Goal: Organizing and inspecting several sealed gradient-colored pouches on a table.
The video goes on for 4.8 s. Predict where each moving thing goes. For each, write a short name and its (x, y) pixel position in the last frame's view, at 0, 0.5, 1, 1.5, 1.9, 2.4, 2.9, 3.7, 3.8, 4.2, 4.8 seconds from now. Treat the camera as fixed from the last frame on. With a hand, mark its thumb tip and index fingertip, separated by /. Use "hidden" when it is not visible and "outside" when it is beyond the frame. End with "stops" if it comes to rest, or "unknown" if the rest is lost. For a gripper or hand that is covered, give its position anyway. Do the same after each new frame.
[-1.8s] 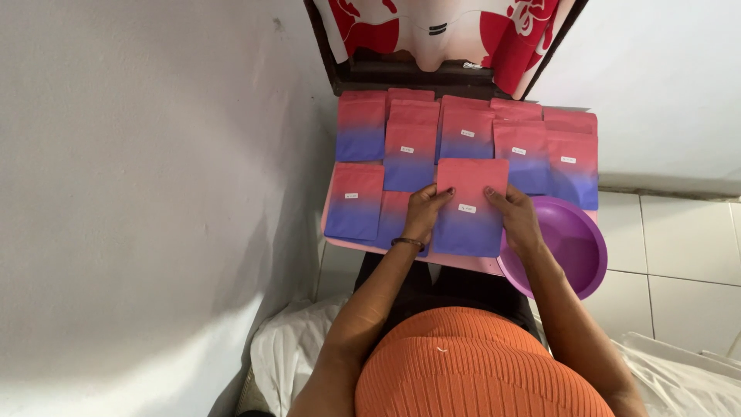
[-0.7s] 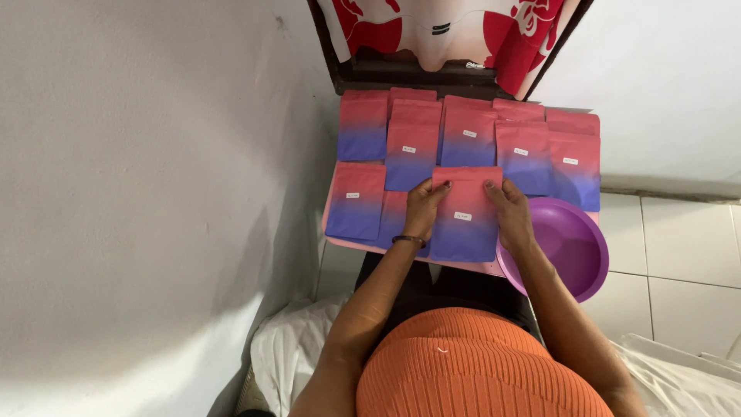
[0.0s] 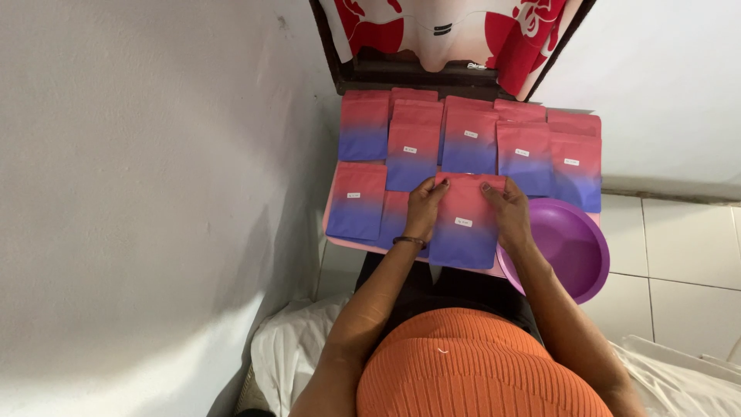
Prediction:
pink-to-blue gradient pouch with white label: (467, 220) (462, 217) (466, 203) (477, 191) (476, 190) (465, 183) (458, 178) (462, 171) (459, 170) (459, 171) (497, 159)
left hand: (445, 187)/(448, 186) (439, 183)/(442, 184) (445, 182)/(445, 185) (450, 189)/(448, 195) (443, 188)/(442, 198) (433, 184)/(434, 192) (427, 181)/(430, 191) (435, 186)/(433, 187) stops
right hand: (481, 184)/(483, 184) (473, 187)/(475, 187) (476, 185)/(479, 185) (491, 174)/(494, 172) (490, 174)/(492, 174) (471, 188)/(481, 180) (459, 203)/(472, 185) (463, 206)/(477, 186) (462, 209)/(474, 187) (464, 208)/(474, 190) (498, 184)/(510, 175)

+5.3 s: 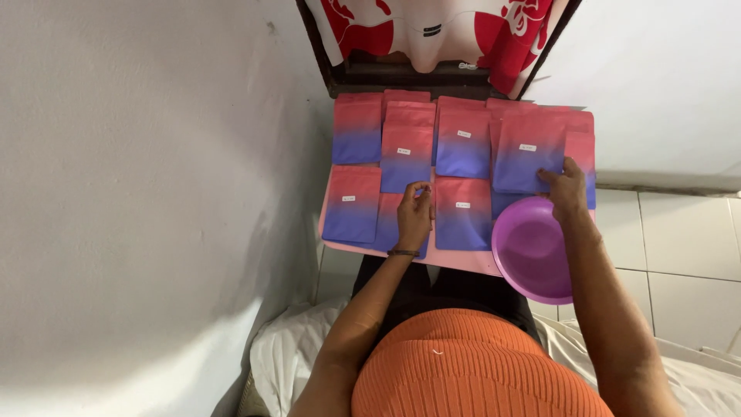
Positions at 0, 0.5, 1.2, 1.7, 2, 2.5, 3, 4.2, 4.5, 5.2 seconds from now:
left hand: (427, 190)/(432, 187) (426, 192)/(432, 187) (424, 191)/(430, 188) (424, 192)/(430, 190) (424, 193)/(430, 191) (425, 195)/(430, 192) (427, 194)/(432, 191) (465, 234)/(462, 219) (461, 255)/(461, 231) (458, 254)/(460, 233)
right hand: (539, 169)/(549, 162) (536, 170)/(543, 162) (536, 173)/(548, 161) (539, 181)/(547, 166) (540, 182)/(547, 168) (542, 184)/(550, 169) (547, 180)/(554, 170) (598, 192)/(600, 183) (496, 217)/(492, 201) (449, 190)/(452, 154)

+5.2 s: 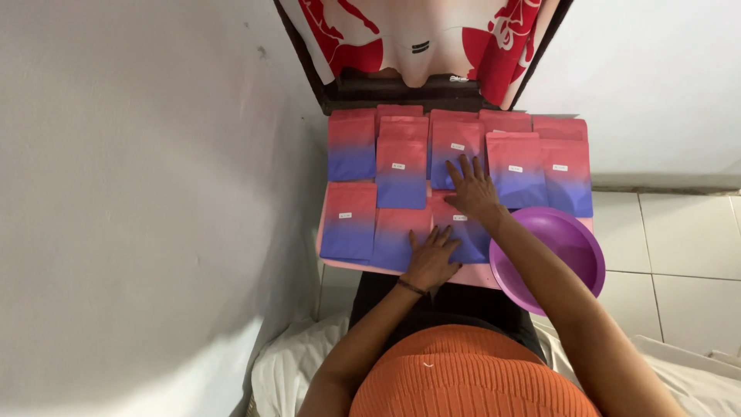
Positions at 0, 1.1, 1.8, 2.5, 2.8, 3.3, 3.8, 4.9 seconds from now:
pink-to-blue gradient pouch with white label: (457, 153) (456, 146) (456, 145) (454, 160) (450, 183) (403, 175) stops
left hand: (457, 263)/(459, 242) (449, 232)/(453, 225) (439, 225)/(443, 219) (422, 176)/(432, 187) (437, 189)/(434, 184) (392, 190)/(388, 182) (387, 191)/(381, 183) (392, 190)/(388, 185)
right hand: (446, 199)/(447, 163) (440, 188)/(441, 159) (448, 186)/(439, 170) (453, 195)/(456, 193) (450, 219)/(451, 218) (460, 182)/(458, 154) (440, 175)/(434, 144) (451, 166)/(448, 161)

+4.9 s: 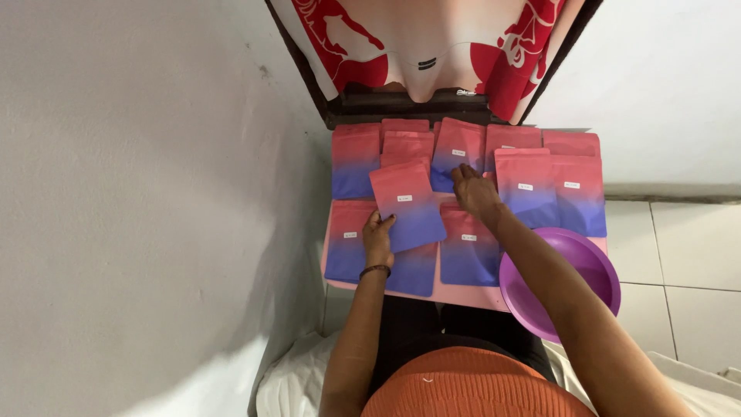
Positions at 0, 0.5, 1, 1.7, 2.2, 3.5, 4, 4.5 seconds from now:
pink-to-blue gradient pouch with white label: (408, 205) (432, 210) (461, 191) (470, 214) stops
pink-to-blue gradient pouch with white label: (459, 153) (475, 123) (494, 142) (477, 172) (449, 191) (469, 237) stops
left hand: (399, 214)/(395, 209) (421, 214)/(417, 201) (443, 192)/(430, 174) (436, 155)/(449, 159) (438, 189)/(433, 175) (447, 202)/(452, 205) (439, 199)/(443, 199) (450, 201)/(450, 194)
right hand: (460, 185)/(456, 180) (486, 153)/(487, 155) (536, 147)/(528, 143) (499, 200)/(491, 196) (499, 206)/(503, 192) (499, 191)/(496, 200) (495, 198)/(493, 207) (490, 199)/(489, 206)

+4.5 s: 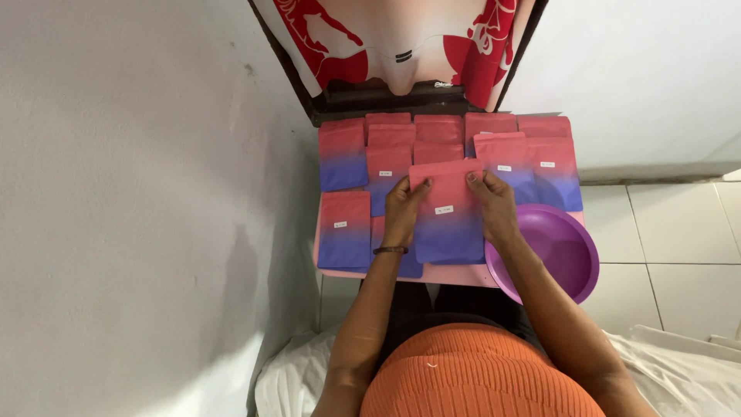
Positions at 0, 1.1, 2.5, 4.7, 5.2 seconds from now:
pink-to-blue gradient pouch with white label: (447, 211) (448, 155) (444, 145) stops
left hand: (430, 180)/(430, 175) (402, 203)/(399, 195) (383, 219)/(393, 207) (409, 167)/(405, 157) (424, 170)/(415, 175)
right hand: (467, 176)/(467, 183) (464, 153)/(467, 145) (549, 149)/(542, 137) unknown

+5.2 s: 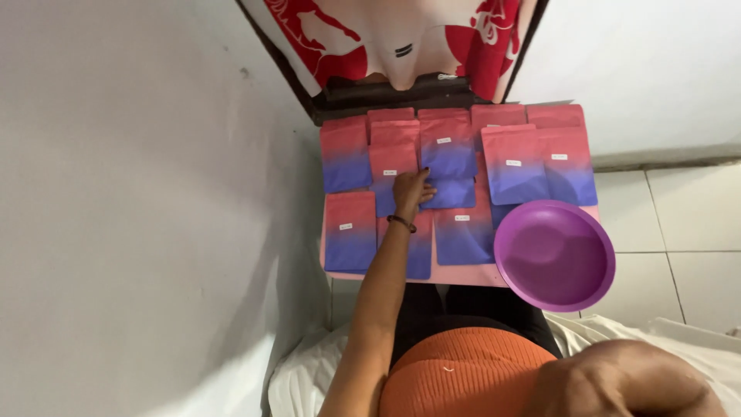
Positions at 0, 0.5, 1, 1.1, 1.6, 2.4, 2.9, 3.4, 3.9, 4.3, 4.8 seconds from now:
pink-to-blue gradient pouch with white label: (446, 144) (447, 147) (448, 154) (448, 156) (447, 158) (446, 173) (450, 188) (446, 204) (446, 207) (452, 213) (449, 224)
left hand: (430, 168)/(421, 173) (434, 173)/(427, 171) (430, 183)/(428, 179) (431, 184)/(429, 180) (431, 185)/(429, 181) (437, 176)/(433, 173) (434, 195)/(431, 190) (432, 189)/(431, 191) (431, 191)/(432, 194) (440, 195)/(441, 203) (441, 194)/(439, 203)

